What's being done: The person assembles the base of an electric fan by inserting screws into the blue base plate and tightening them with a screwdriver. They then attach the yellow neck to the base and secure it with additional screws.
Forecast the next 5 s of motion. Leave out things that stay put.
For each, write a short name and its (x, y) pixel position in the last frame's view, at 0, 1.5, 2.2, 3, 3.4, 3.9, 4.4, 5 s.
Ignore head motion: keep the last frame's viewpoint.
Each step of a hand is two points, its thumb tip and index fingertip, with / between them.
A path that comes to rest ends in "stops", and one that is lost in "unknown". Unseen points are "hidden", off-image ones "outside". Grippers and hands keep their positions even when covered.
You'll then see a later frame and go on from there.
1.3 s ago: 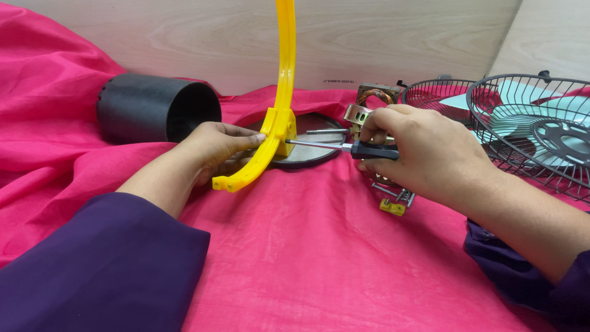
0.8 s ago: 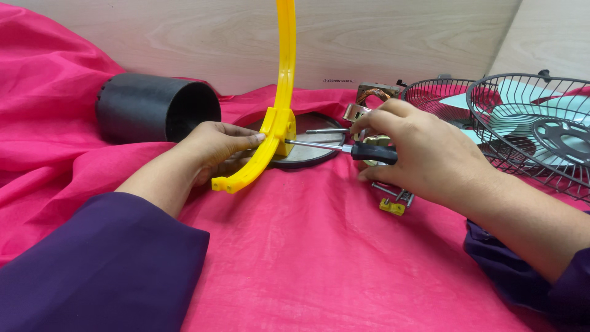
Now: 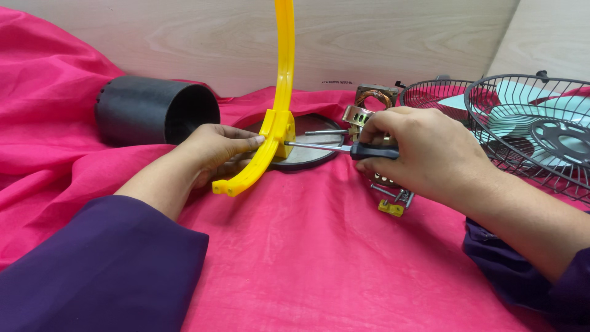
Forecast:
black-handled screwdriver: (348, 148) (348, 151) (360, 145) (358, 140) (352, 143) (354, 142) (363, 138) (363, 138)
curved yellow fan neck: (277, 126) (278, 125) (279, 124) (267, 132) (274, 131) (278, 133) stops
small black screw: (286, 143) (287, 142) (295, 137) (290, 127) (291, 129) (295, 129) stops
left hand: (260, 140)/(261, 143) (261, 138)/(261, 141) (262, 136)/(264, 138) (250, 154)/(244, 132) (281, 153)/(249, 141) (284, 145)/(267, 132) (285, 149)/(279, 132) (284, 149)/(276, 132)
right hand: (362, 163)/(370, 140) (355, 165)/(363, 148) (364, 151)/(375, 142) (363, 149)/(374, 136) (360, 151)/(368, 133) (370, 159)/(375, 134) (375, 159)/(383, 123) (374, 157)/(385, 131)

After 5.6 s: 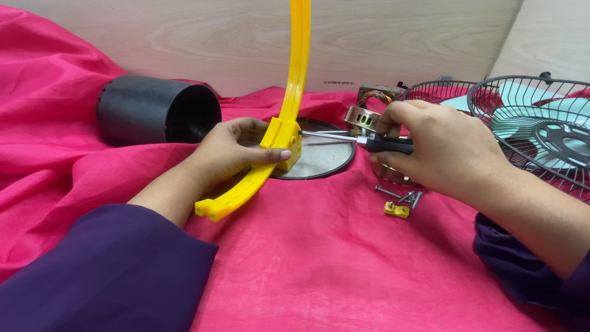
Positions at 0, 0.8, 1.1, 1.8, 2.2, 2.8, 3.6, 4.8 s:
right hand: (378, 159)/(388, 131) (374, 147)/(385, 135) (371, 162)/(382, 127) (371, 157)/(383, 133) (374, 161)/(378, 130) (374, 162)/(385, 130) (371, 154)/(385, 135) (375, 157)/(386, 132)

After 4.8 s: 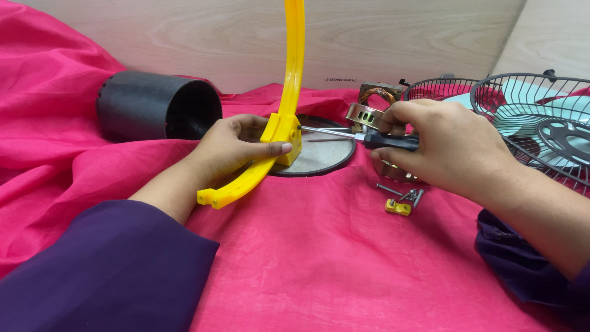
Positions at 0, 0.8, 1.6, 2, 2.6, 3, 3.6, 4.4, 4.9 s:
right hand: (376, 153)/(388, 128) (375, 148)/(385, 141) (374, 162)/(380, 128) (373, 153)/(382, 134) (371, 155)/(379, 127) (371, 149)/(380, 134) (376, 146)/(385, 130) (363, 166)/(367, 135) (374, 145)/(378, 130)

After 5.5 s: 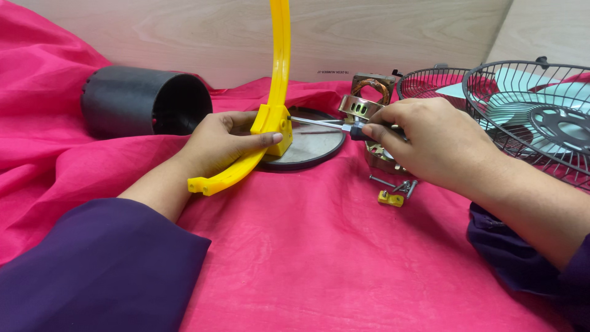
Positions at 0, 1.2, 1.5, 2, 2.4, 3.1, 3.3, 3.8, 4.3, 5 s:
right hand: (366, 137)/(376, 125) (366, 136)/(376, 124) (365, 155)/(373, 125) (361, 147)/(370, 125) (366, 147)/(374, 125) (365, 151)/(373, 125) (364, 144)/(371, 129) (367, 153)/(374, 124) (360, 155)/(367, 123) (361, 150)/(370, 128)

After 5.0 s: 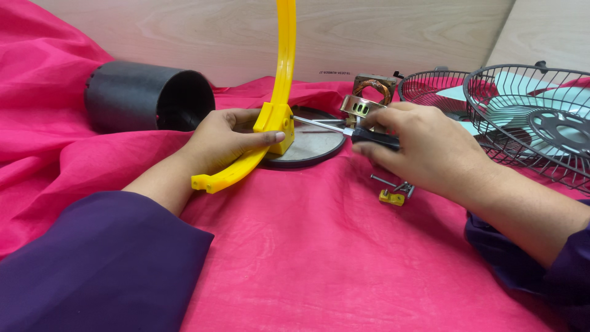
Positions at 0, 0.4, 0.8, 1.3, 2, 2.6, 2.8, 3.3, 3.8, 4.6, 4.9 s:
right hand: (362, 148)/(371, 126) (367, 150)/(374, 127) (364, 162)/(365, 124) (363, 143)/(366, 123) (366, 141)/(371, 124) (366, 139)/(374, 124) (363, 144)/(372, 125) (367, 136)/(373, 120) (370, 149)/(376, 124) (366, 138)/(374, 122) (369, 152)/(371, 118)

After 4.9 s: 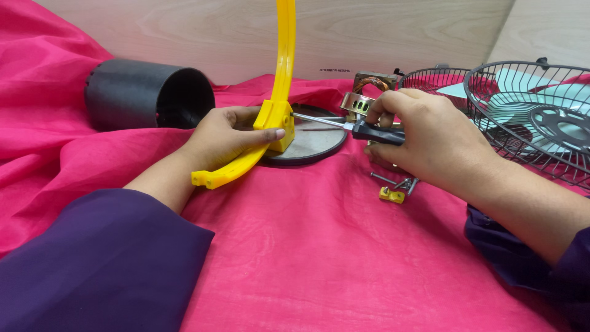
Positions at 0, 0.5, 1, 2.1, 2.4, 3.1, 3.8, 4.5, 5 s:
right hand: (369, 150)/(372, 116) (364, 143)/(372, 122) (366, 134)/(378, 128) (369, 146)/(374, 123) (363, 142)/(375, 127) (362, 143)/(375, 130) (360, 144)/(370, 121) (365, 143)/(371, 125) (364, 136)/(376, 128)

